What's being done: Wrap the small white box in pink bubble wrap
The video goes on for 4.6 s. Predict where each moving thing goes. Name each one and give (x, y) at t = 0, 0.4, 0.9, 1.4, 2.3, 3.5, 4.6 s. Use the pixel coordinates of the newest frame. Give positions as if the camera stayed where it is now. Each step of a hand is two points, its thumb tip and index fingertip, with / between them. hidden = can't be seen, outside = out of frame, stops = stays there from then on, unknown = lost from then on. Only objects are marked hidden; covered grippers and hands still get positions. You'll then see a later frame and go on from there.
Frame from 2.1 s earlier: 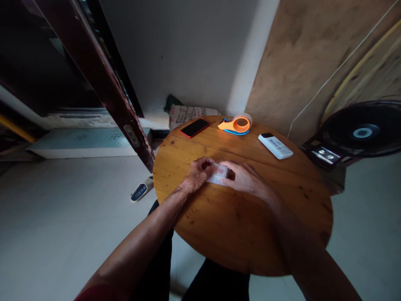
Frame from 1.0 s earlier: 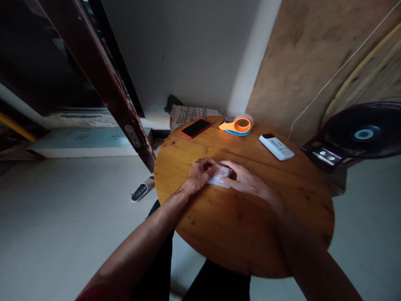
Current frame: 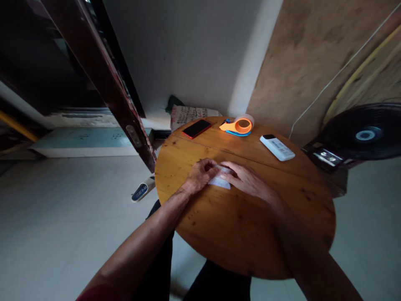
right hand: (222, 175)/(218, 164) (225, 171)/(219, 166) (225, 171)/(218, 166) (226, 170)/(219, 166) (227, 167)/(223, 166) stops

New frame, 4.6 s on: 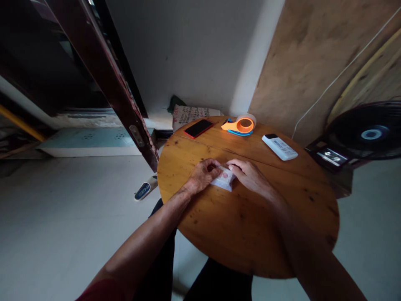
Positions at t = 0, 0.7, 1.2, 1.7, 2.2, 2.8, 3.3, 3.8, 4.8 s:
left hand: (223, 170)/(221, 169) (223, 170)/(221, 169) (223, 170)/(221, 168) (222, 170)/(220, 169) (222, 169)/(220, 169) (223, 170)/(221, 169) (223, 170)/(220, 169) (223, 170)/(221, 169) (223, 171)/(218, 159)
right hand: (231, 166)/(224, 166) (231, 166)/(224, 166) (230, 166)/(224, 167) (230, 169)/(224, 168) (230, 170)/(223, 168) (229, 171)/(224, 169) (226, 177)/(222, 171) (223, 178)/(221, 164) (226, 174)/(221, 162)

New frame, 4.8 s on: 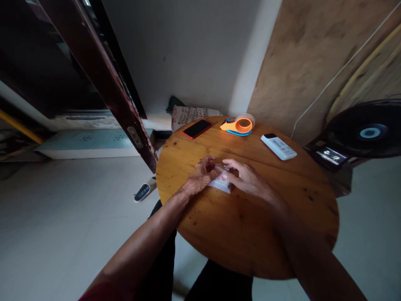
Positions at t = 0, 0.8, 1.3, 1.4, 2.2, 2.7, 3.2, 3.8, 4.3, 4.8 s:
left hand: (222, 172)/(217, 159) (223, 172)/(220, 163) (222, 171)/(223, 165) (222, 171)/(223, 166) (222, 171)/(223, 169) stops
right hand: (225, 175)/(220, 162) (227, 168)/(219, 171) (223, 177)/(218, 164) (223, 177)/(217, 165) (228, 170)/(224, 166) (228, 167)/(224, 172) (225, 171)/(222, 179) (232, 166)/(227, 171) (228, 175)/(223, 179) (235, 165)/(229, 169)

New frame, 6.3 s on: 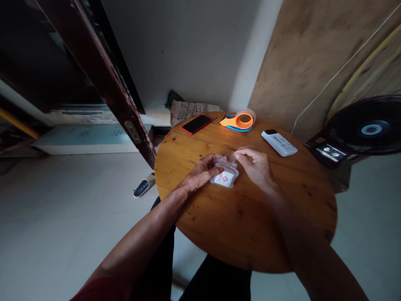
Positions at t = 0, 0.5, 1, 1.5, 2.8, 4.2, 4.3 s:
small white box with red logo: (224, 178) (227, 190) (231, 182) (231, 181) stops
pink bubble wrap sheet: (224, 174) (232, 176) (236, 172) (234, 173) (236, 174) (231, 174) (231, 174)
left hand: (225, 170)/(224, 158) (227, 172)/(225, 158) (229, 172)/(230, 167) (228, 173)/(230, 169) (231, 181)/(237, 170) (215, 172)/(221, 163) (216, 172)/(221, 165)
right hand: (238, 154)/(235, 158) (260, 143)/(255, 144) (261, 143)/(258, 144) (248, 155)/(241, 152) (236, 166)/(240, 174) (241, 174)/(232, 175) (242, 174)/(232, 176)

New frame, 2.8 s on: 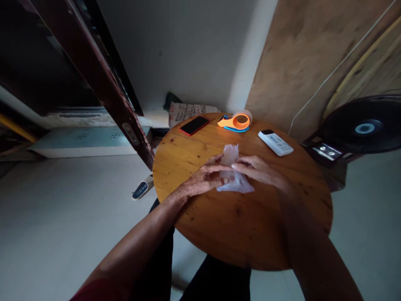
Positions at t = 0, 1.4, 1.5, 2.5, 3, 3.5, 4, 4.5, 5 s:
left hand: (228, 181)/(234, 170) (213, 172)/(218, 164) (213, 172)/(219, 166) (213, 176)/(218, 179) (212, 176)/(218, 178) (212, 177)/(218, 178) (212, 176)/(220, 177) (212, 174)/(220, 170) (222, 173)/(221, 174)
right hand: (233, 166)/(237, 174) (239, 174)/(229, 175) (239, 174)/(229, 176) (241, 179)/(235, 181) (241, 180)/(234, 181) (240, 180)/(233, 180) (241, 181)/(233, 180) (241, 180)/(234, 181) (239, 177)/(231, 177)

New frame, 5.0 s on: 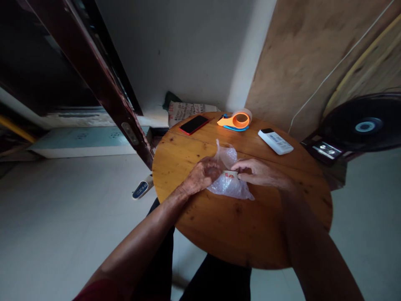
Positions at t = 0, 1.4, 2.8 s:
pink bubble wrap sheet: (229, 175) (227, 176) (221, 180)
left hand: (222, 172)/(221, 173) (221, 167)/(215, 174) (222, 189)/(221, 192)
right hand: (239, 176)/(231, 176) (237, 184)/(230, 179) (233, 166)/(236, 171)

